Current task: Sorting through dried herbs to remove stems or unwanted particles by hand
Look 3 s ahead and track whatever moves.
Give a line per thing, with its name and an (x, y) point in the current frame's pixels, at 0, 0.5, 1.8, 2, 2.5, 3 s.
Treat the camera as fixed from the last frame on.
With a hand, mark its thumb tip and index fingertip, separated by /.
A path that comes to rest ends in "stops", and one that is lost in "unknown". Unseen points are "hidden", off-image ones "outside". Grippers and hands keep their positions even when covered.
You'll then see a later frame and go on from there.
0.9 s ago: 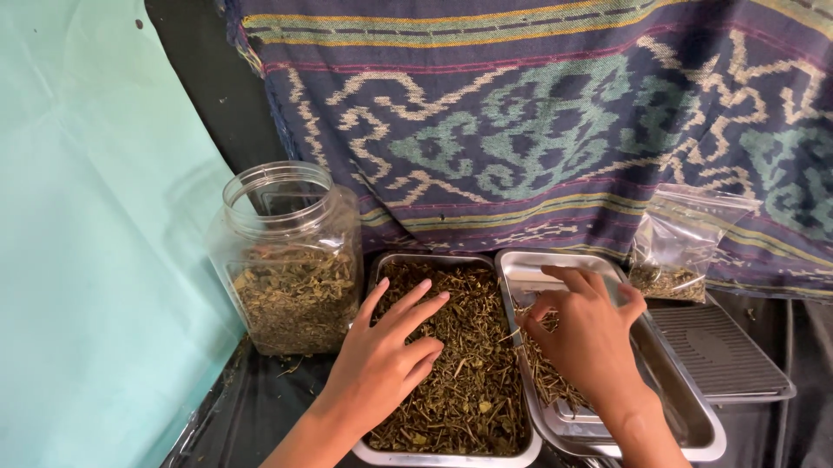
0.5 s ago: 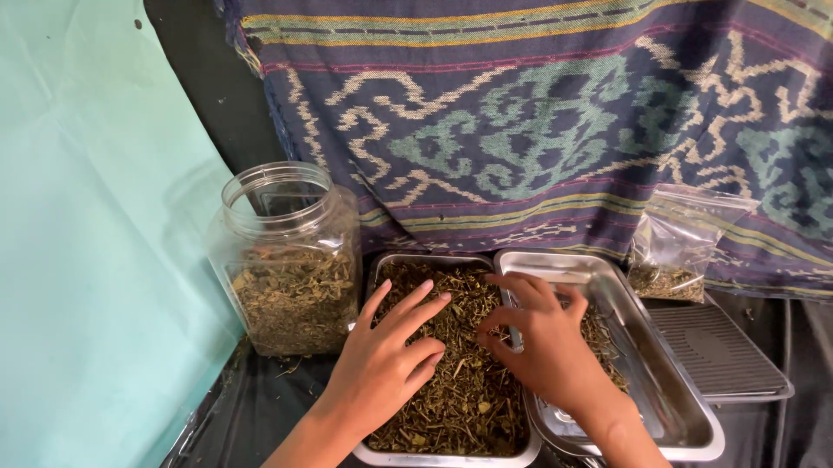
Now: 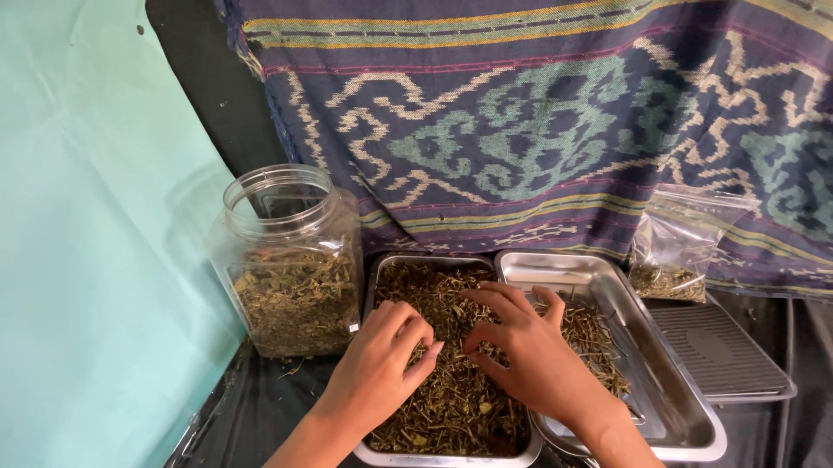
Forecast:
left hand: (439, 347)/(425, 348) (423, 340)/(400, 364) (415, 350)/(406, 364) (415, 347)/(404, 361) (415, 361)/(410, 356) (420, 351)/(411, 347)
right hand: (470, 359)/(471, 360) (474, 357)/(474, 357) (481, 339)/(486, 339) (441, 385)/(427, 360) (448, 366)/(439, 350) (438, 378)/(427, 346)

